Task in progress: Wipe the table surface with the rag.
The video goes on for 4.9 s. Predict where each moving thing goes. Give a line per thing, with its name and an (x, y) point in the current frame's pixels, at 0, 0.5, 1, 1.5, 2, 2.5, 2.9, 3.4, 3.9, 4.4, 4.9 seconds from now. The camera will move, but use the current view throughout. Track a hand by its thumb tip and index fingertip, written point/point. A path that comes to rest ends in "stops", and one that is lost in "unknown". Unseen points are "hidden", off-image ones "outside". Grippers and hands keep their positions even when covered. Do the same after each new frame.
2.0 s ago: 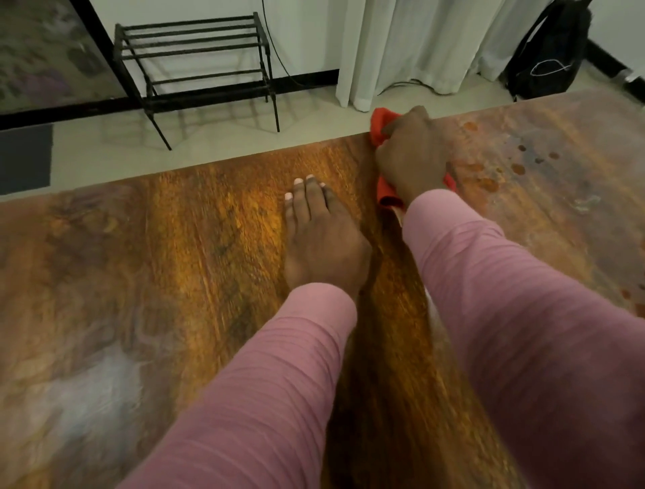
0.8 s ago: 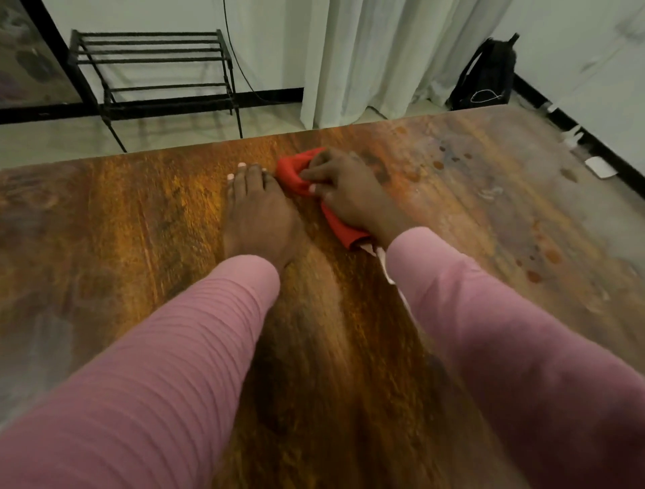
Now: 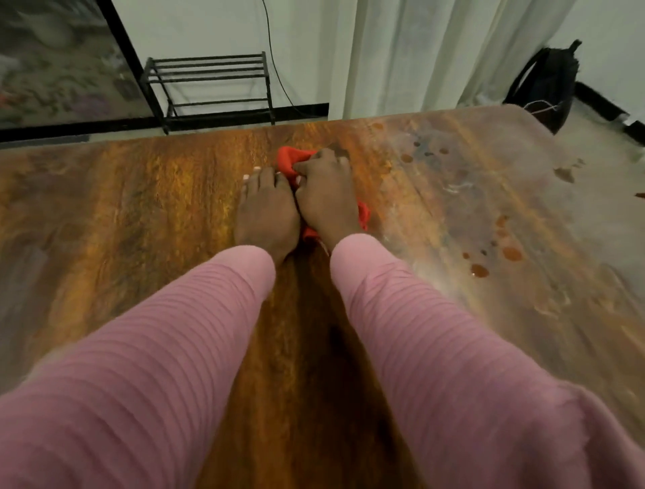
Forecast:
red cloth rag: (312, 187) (334, 151) (334, 147) (342, 145) (353, 159) (367, 173) (370, 190) (369, 206) (387, 225) (386, 262) (407, 301)
left hand: (292, 194)/(281, 172) (311, 164)/(300, 148) (314, 163)/(299, 144) (313, 165)/(298, 145) (312, 167)/(298, 147) (314, 166)/(299, 146) (315, 165)/(302, 148) (321, 213)/(304, 190) (325, 215)/(307, 189) (326, 215)/(310, 190) (338, 242)/(322, 210)
right hand: (304, 175)/(296, 167) (318, 144)/(318, 142) (322, 135)/(313, 127) (331, 132)/(328, 124) (346, 144)/(335, 139) (362, 159)/(355, 155) (362, 177)/(355, 170) (360, 188)/(350, 182) (380, 218)/(369, 211) (374, 254)/(360, 245) (393, 288)/(374, 279)

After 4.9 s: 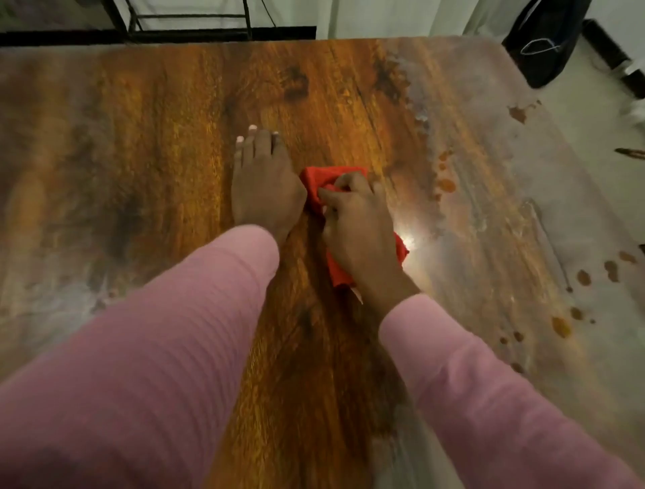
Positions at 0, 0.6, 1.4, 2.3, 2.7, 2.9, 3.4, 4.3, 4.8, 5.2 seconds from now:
red cloth rag: (343, 220) (389, 252) (382, 315) (365, 429) (429, 427) outside outside outside (497, 447) (568, 407)
left hand: (282, 163)/(270, 132) (299, 228)/(282, 195) (302, 228)/(287, 193) (287, 339)/(276, 296) (290, 341)/(279, 299) (291, 343)/(284, 298) (342, 401)/(360, 346) (347, 400)/(364, 349) (337, 388)/(346, 336) (412, 357)/(391, 313)
right hand: (329, 207)/(316, 200) (384, 243)/(369, 233) (368, 305)/(355, 286) (350, 420)/(334, 387) (415, 414)/(404, 379) outside/(311, 485) outside/(378, 488) outside (501, 427)/(507, 399) (561, 399)/(549, 372)

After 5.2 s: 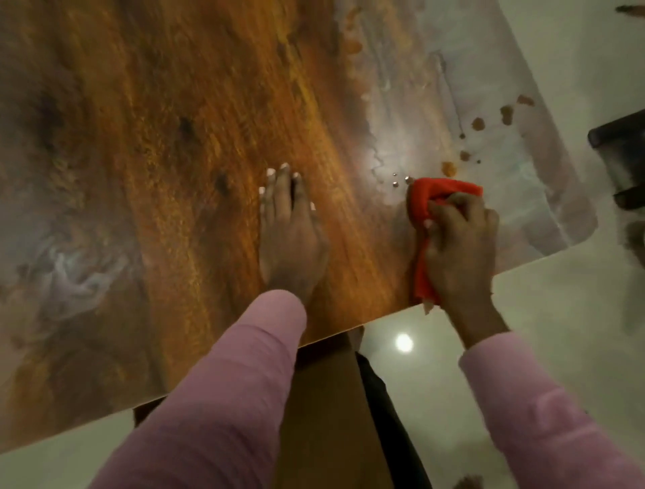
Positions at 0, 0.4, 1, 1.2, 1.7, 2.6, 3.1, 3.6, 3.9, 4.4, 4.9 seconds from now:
red cloth rag: (441, 230) (411, 248) (461, 171) (388, 198) (394, 179) (399, 98) (392, 58) (360, 50) (393, 29) (384, 8) outside
left hand: (308, 201)/(291, 170) (307, 203)/(289, 173) (306, 203)/(288, 173) (309, 203)/(290, 170) (308, 204)/(290, 172) (307, 82)/(289, 55) (308, 81)/(288, 56) (306, 88)/(289, 58) (308, 82)/(291, 53) (304, 68)/(281, 43) outside
right hand: (435, 224)/(431, 206) (401, 256)/(393, 230) (453, 167)/(447, 154) (376, 194)/(366, 181) (380, 174)/(371, 160) (386, 92)/(378, 83) (378, 49)/(370, 50) (347, 40)/(336, 38) (387, 14)/(379, 9) outside outside

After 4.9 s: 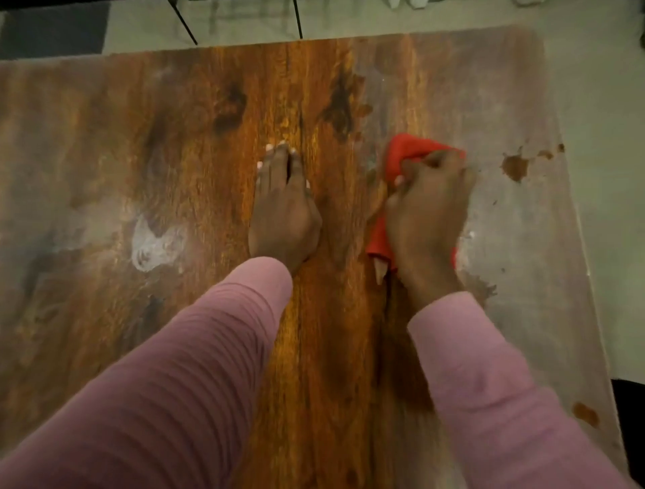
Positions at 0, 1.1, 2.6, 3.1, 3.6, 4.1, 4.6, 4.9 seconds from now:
red cloth rag: (415, 194) (406, 121) hidden hidden (403, 64) (449, 62) (505, 66) (498, 88)
right hand: (407, 185)/(400, 173) (397, 110)/(395, 104) unknown

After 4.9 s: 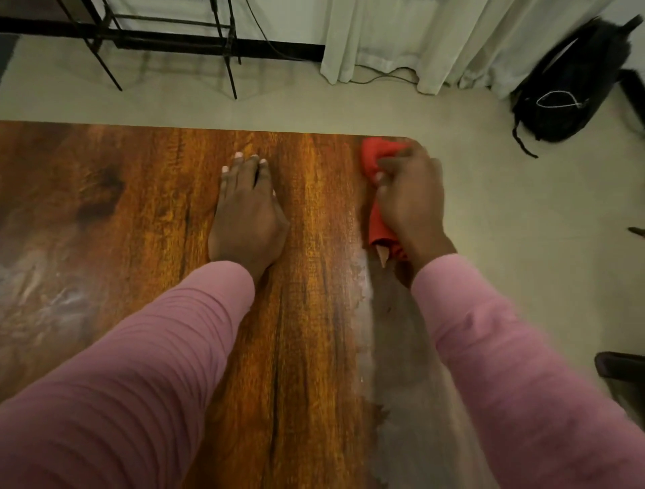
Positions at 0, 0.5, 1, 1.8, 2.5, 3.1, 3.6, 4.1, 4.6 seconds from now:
red cloth rag: (390, 192) (375, 218) (381, 231) (389, 314) (418, 341) (441, 277) (390, 389) outside outside
left hand: (268, 187)/(257, 155) (271, 188)/(260, 157) (273, 189)/(264, 156) (318, 316)/(313, 274) (317, 325)/(310, 275) (318, 322)/(315, 276) (331, 330)/(326, 280) (316, 444)/(310, 377) (322, 442)/(321, 386)
right hand: (382, 173)/(374, 163) (370, 207)/(360, 195) (378, 215)/(369, 202) (371, 297)/(366, 276) (415, 322)/(402, 300) (437, 259)/(430, 240) (380, 374)/(368, 348) (363, 488)/(354, 452) outside

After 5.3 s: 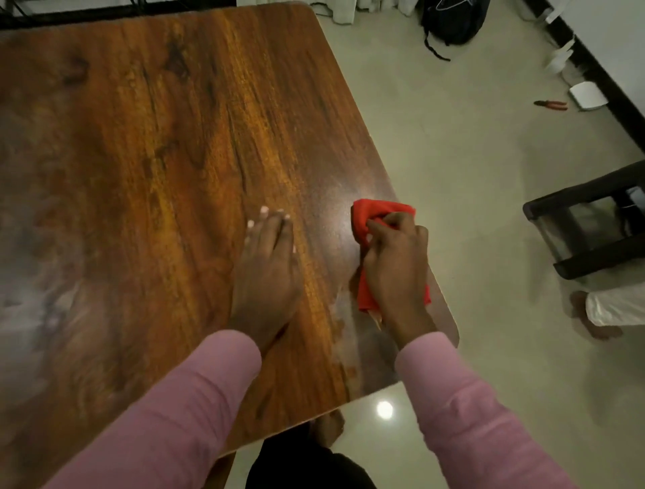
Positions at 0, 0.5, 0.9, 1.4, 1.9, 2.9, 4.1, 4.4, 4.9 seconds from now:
red cloth rag: (384, 247) (407, 289) (386, 357) (305, 411) (397, 376) (430, 271) (366, 133) (350, 98) (341, 79)
left hand: (288, 244)/(281, 214) (289, 260)/(282, 229) (286, 260)/(282, 229) (289, 265)/(286, 232) (291, 265)/(287, 233) (344, 200)/(333, 173) (343, 200)/(329, 177) (313, 93)/(295, 72) (295, 68)/(281, 47)
right hand: (380, 242)/(365, 225) (396, 279)/(383, 259) (376, 360)/(363, 340) (297, 430)/(281, 397) (392, 376)/(379, 353) (416, 263)/(408, 242) (359, 123)/(352, 115) (342, 86)/(336, 79) (333, 66)/(328, 57)

